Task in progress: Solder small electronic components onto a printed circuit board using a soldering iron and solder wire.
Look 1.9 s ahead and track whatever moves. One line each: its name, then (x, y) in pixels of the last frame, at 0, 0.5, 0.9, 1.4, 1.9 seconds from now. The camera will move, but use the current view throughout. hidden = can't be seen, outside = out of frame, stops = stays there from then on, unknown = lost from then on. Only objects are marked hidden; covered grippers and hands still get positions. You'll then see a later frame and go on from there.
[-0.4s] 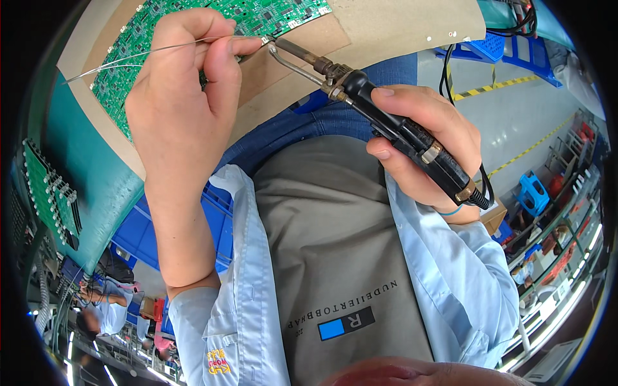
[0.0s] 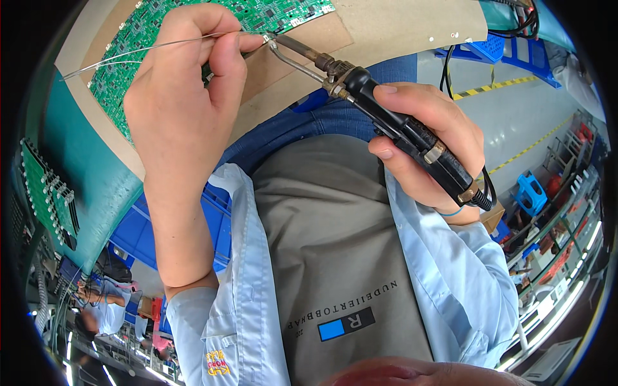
black soldering iron with metal tube: (390, 118) (391, 117) (393, 121) (397, 125) (416, 117)

